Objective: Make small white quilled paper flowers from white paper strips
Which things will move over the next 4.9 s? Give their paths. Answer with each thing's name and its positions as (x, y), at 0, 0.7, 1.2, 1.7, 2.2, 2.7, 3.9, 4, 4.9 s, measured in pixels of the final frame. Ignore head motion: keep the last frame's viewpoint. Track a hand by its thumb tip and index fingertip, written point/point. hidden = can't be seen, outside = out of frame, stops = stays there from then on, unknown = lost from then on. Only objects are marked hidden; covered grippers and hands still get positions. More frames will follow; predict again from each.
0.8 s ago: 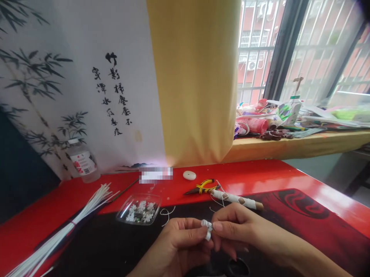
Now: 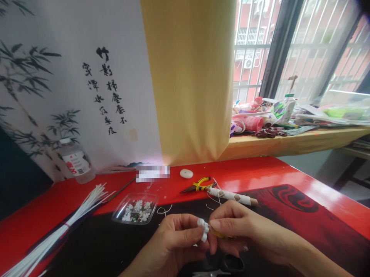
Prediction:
white quilled paper flower: (203, 229) (201, 224) (200, 223) (200, 222) (200, 220) (197, 214) (201, 220) (201, 221) (205, 227)
left hand: (209, 227)/(208, 240) (205, 221)/(204, 233) (205, 221)/(204, 230) (204, 219)/(203, 226) (203, 218)/(199, 221) (200, 213)/(194, 214) (206, 221)/(197, 222) (205, 222)/(197, 223) (208, 228)/(201, 229)
right hand: (210, 220)/(212, 249) (208, 218)/(209, 244) (206, 223)/(208, 240) (207, 221)/(211, 241) (207, 220)/(212, 236) (215, 200)/(209, 200) (211, 217)/(203, 214) (211, 219)/(203, 216) (215, 226)/(209, 226)

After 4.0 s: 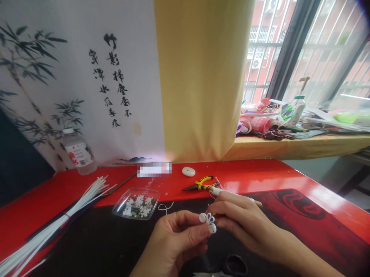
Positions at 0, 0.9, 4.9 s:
white quilled paper flower: (209, 222) (213, 228) hidden
left hand: (213, 224)/(203, 223) (217, 230)/(208, 230) unknown
right hand: (218, 220)/(209, 217) (222, 228)/(215, 228) (224, 227)/(214, 215)

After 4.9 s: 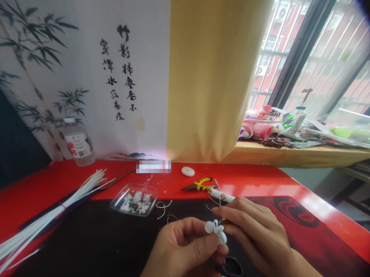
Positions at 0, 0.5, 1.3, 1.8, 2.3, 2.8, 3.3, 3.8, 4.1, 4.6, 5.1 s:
white quilled paper flower: hidden (210, 216) (213, 220) (217, 229) (219, 231) (219, 230) (220, 234) (221, 238) (224, 244) (208, 212) (213, 214)
yellow tweezers: (223, 222) (229, 208) hidden hidden hidden hidden hidden hidden hidden (234, 215) (238, 212)
right hand: (227, 229)/(219, 216) (228, 215)/(218, 204) (226, 222)/(218, 215) (226, 227)/(220, 221) (227, 229)/(221, 225) (227, 229)/(221, 224) (227, 229)/(226, 227) (228, 237)/(229, 238) (231, 244)/(232, 249) (216, 220)/(214, 214) (216, 217)/(218, 224)

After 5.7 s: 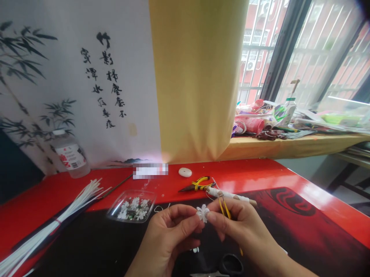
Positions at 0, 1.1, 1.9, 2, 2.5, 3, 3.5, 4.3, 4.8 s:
white quilled paper flower: (202, 213) (188, 206) (190, 210) (191, 210) (191, 212) (191, 212) (191, 213) (189, 211) (188, 207)
yellow tweezers: (227, 213) (207, 211) (206, 211) (206, 213) (204, 216) (203, 216) (204, 217) (200, 214) (198, 209)
left hand: (204, 214)/(196, 211) (196, 207)/(195, 209) (199, 211)/(194, 213) (200, 212)/(194, 214) (199, 214)/(193, 213) (195, 215)/(193, 214) (196, 216)/(194, 215) (190, 213)/(190, 211) (189, 209)/(190, 208)
right hand: (205, 211)/(207, 223) (227, 224)/(211, 213) (227, 225)/(211, 212) (228, 226)/(210, 213) (216, 220)/(206, 216) (214, 220)/(204, 217) (213, 216)/(205, 224) (214, 225)/(200, 212) (220, 219)/(203, 209)

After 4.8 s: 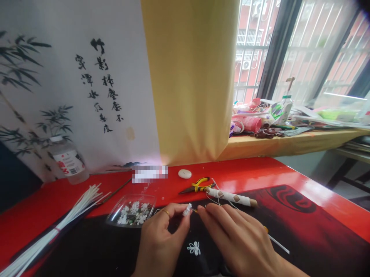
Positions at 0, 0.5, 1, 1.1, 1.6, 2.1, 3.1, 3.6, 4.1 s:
white quilled paper flower: (187, 210) (188, 209) (194, 216) (190, 211) (182, 201) (185, 205) (193, 220) (181, 202) (195, 216)
yellow tweezers: (197, 212) (200, 214) (210, 238) (208, 233) (202, 206) (198, 210) (211, 247) (210, 229) (219, 214)
left hand: (188, 212)/(190, 211) (188, 211)/(189, 208) (190, 219)/(195, 211) (189, 214)/(191, 210) (186, 202)/(185, 202) (191, 207)/(189, 209) (188, 228)/(193, 215) (186, 206)/(186, 204) (205, 218)/(202, 222)
right hand: (219, 221)/(202, 211) (201, 214)/(201, 229) (203, 226)/(207, 237) (201, 221)/(198, 235) (210, 214)/(203, 196) (218, 224)/(205, 210) (204, 232)/(201, 250) (201, 214)/(202, 233) (204, 216)/(200, 212)

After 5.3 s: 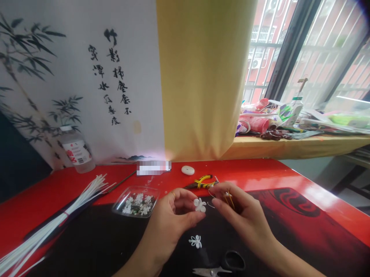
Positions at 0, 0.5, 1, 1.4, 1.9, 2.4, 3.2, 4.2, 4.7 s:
white quilled paper flower: (200, 205) (206, 204) (204, 214) (202, 206) (198, 203) (192, 198) (193, 199) (194, 201) (197, 202)
yellow tweezers: (228, 199) (221, 197) (220, 203) (222, 204) (220, 197) (208, 202) (208, 204) (207, 213) (215, 226)
left hand: (206, 212)/(199, 201) (196, 194)/(203, 202) (206, 205)/(209, 206) (206, 211)/(199, 201) (205, 206)/(199, 200) (199, 199)/(196, 195) (201, 201)/(199, 198) (200, 202)/(197, 198) (200, 205)/(200, 200)
right hand: (214, 201)/(211, 196) (208, 199)/(212, 212) (208, 209)/(204, 210) (210, 207)/(212, 214) (219, 203)/(209, 196) (231, 215)/(214, 200) (234, 220)/(214, 203) (212, 221)/(206, 222) (210, 214)/(207, 227)

